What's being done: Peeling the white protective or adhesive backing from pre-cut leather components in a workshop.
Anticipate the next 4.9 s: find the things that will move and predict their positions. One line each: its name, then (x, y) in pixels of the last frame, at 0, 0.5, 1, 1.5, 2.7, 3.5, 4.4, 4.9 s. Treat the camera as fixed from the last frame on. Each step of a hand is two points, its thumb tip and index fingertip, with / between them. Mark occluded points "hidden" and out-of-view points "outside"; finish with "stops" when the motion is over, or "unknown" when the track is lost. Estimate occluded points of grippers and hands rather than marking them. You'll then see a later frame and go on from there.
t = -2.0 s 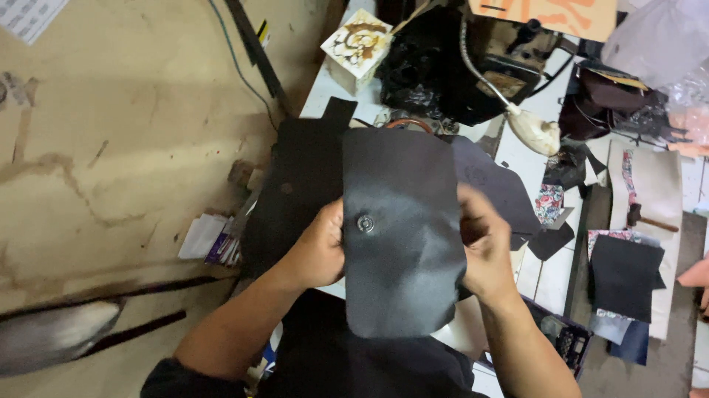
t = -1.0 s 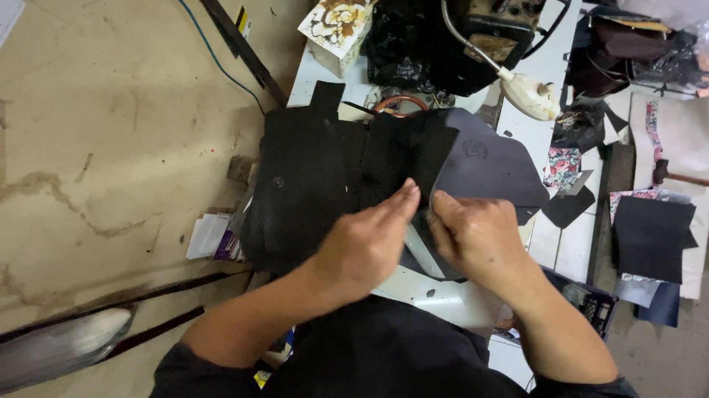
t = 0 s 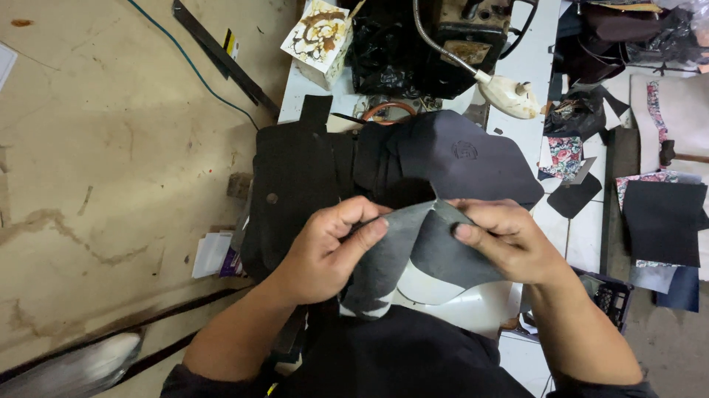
black leather flap with metal snap: (382, 252) (402, 209) (399, 225) (400, 219) (418, 226) (417, 248) (250, 230) (228, 186)
dark backing sheet with white strip: (454, 252) (430, 256) (437, 257) (451, 234) (460, 231) (444, 240) hidden hidden
left hand: (382, 225)/(380, 242) (420, 217)/(409, 219) (409, 233)/(407, 246) (377, 219)/(388, 219) (403, 254)/(436, 223) (477, 289)/(402, 201) (143, 190)/(166, 211) (152, 155)/(167, 142)
right hand: (456, 228)/(466, 251) (422, 239)/(415, 230) (428, 238)/(447, 264) (469, 221)/(453, 193) (435, 251)/(441, 193) (449, 258)/(443, 223) unknown

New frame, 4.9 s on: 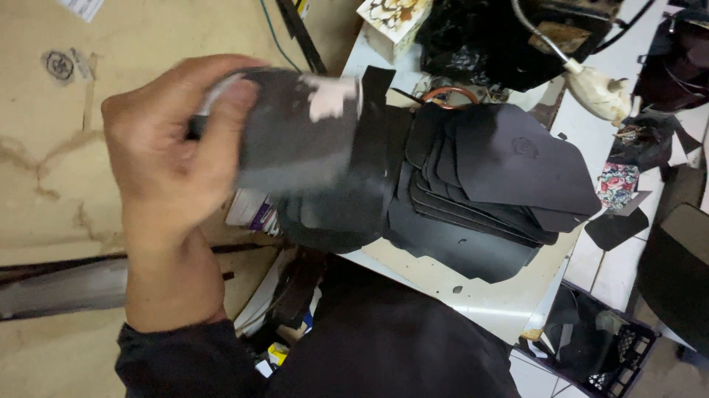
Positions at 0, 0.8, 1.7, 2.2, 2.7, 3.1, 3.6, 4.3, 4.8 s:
black leather flap with metal snap: (290, 133) (344, 172) (333, 167) stops
dark backing sheet with white strip: hidden (577, 293) (667, 325) hidden hidden hidden hidden hidden hidden
second black leather flap with metal snap: hidden hidden hidden hidden (483, 178) (506, 135) (464, 164) (459, 160) (456, 162)
purple-grey embossed leather panel: (523, 160) (523, 160) (523, 160) (523, 160) (544, 159) (571, 199) (540, 161) stops
left hand: (241, 78)/(256, 68) (378, 206)/(372, 160) (379, 203)/(369, 161) (368, 211)/(365, 168) (483, 212)/(475, 106) (425, 140)/(438, 126) (424, 219)/(430, 201) (434, 232)/(438, 199) (426, 237)/(431, 209)

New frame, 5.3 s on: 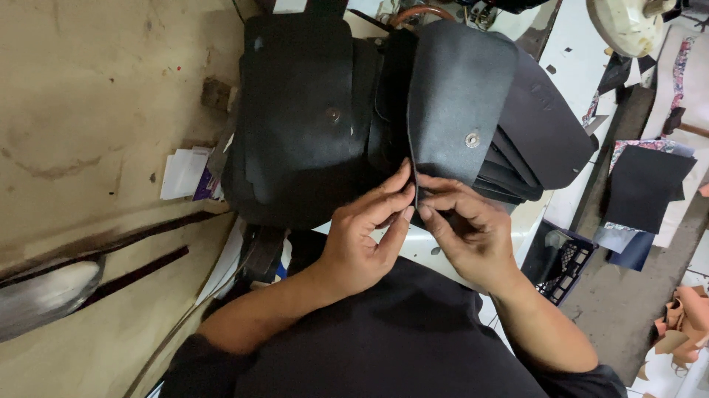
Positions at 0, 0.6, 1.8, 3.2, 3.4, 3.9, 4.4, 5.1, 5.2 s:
second black leather flap with metal snap: (456, 111) (456, 113) (477, 170) (621, 59) (674, 40) (599, 68) (572, 57) (582, 64) (578, 66)
left hand: (412, 213)/(419, 185) (405, 217)/(407, 206) (449, 189)/(473, 138) (573, 187)/(604, 142) (586, 175)/(595, 161) (537, 167)/(544, 155) (534, 165)/(541, 140) (513, 161)/(529, 150) (512, 163)/(530, 148)
right hand: (421, 209)/(420, 205) (412, 213)/(413, 202) (487, 155)/(483, 130) (600, 160)/(588, 143) (611, 174)/(602, 155) (567, 176)/(562, 156) (545, 150)/(549, 126) (526, 156)/(539, 145) (527, 157)/(536, 146)

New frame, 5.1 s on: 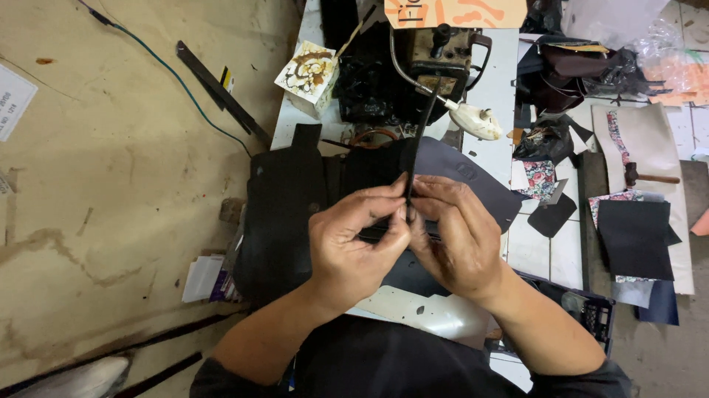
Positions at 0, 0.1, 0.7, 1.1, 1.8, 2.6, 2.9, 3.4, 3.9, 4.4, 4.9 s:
second black leather flap with metal snap: (417, 155) (417, 156) (374, 153) (366, 150) (363, 147) (360, 145) (359, 147) (362, 144) (362, 144) (349, 163) (362, 186)
left hand: (403, 210)/(406, 201) (404, 212)/(407, 200) (386, 204)/(386, 195) (375, 198)/(378, 192) (375, 196)/(377, 193) (370, 190)/(370, 186) (365, 194)/(364, 187) (368, 196)/(369, 191) (365, 193)/(366, 190) (378, 196)/(373, 206) (395, 223)/(386, 236)
right hand: (409, 206)/(412, 198) (411, 206)/(413, 199) (396, 203)/(393, 195) (391, 190)/(390, 185) (397, 184)/(393, 171) (382, 187)/(378, 183) (372, 196)/(372, 189) (379, 185)/(377, 183) (378, 194)/(374, 190) (384, 201)/(379, 193) (395, 216)/(391, 212)

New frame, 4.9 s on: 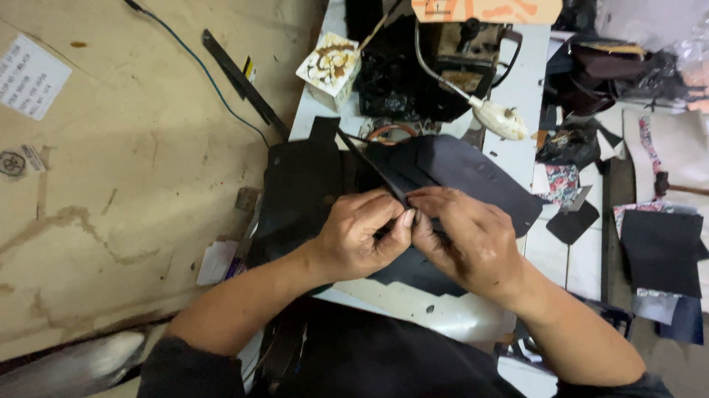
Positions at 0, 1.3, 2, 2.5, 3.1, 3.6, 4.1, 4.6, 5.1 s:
second black leather flap with metal snap: (379, 177) (381, 184) (374, 195) (385, 185) (379, 171) (416, 148) (435, 139) (428, 148) (416, 148)
left hand: (410, 216)/(400, 229) (411, 211)/(405, 228) (416, 212)/(394, 239) (414, 216)/(396, 236) (415, 213)/(401, 221) (422, 206)/(421, 178) (427, 200)/(431, 167) (422, 185)/(419, 169) (410, 188)/(410, 193)
right hand: (411, 209)/(406, 204) (413, 205)/(411, 197) (425, 198)/(418, 195) (420, 217)/(413, 209) (425, 210)/(413, 201) (428, 203)/(418, 190) (433, 194)/(427, 190) (424, 188)/(423, 171) (443, 161)/(437, 158)

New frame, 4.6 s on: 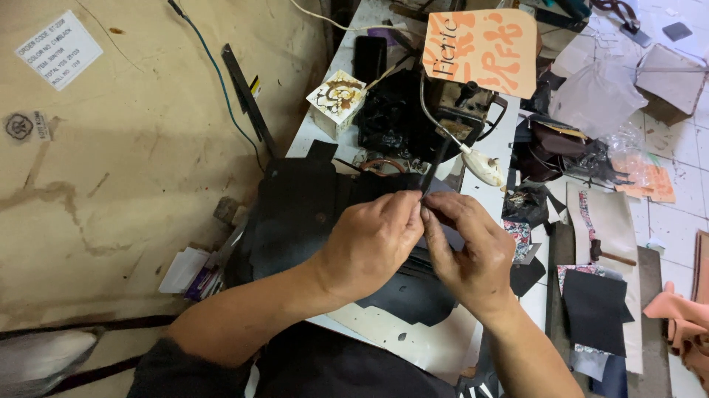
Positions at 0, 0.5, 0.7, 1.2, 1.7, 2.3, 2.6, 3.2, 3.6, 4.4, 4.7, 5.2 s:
second black leather flap with metal snap: (432, 179) (421, 177) (412, 172) (405, 171) (400, 174) (408, 172) (403, 185) (415, 210) (432, 189) (417, 183) (411, 186) (415, 199)
left hand: (421, 210)/(419, 197) (413, 211)/(413, 215) (420, 212)/(420, 216) (417, 208)/(416, 210) (415, 210)/(411, 208) (417, 214)/(419, 214) (448, 229)/(418, 222) (440, 257)/(403, 273) (416, 217)/(396, 226) (396, 206)/(405, 202) (393, 206)/(397, 201) (361, 224)/(375, 212)
right hand: (426, 211)/(428, 196) (441, 192)/(437, 189) (431, 210)/(433, 196) (441, 210)/(432, 201) (431, 209)/(423, 200) (432, 209)/(434, 191) (432, 210)/(424, 211) (438, 213)/(430, 226) (427, 210)/(424, 209) (420, 199)/(411, 197) (417, 198)/(410, 204) (381, 236)/(395, 192)

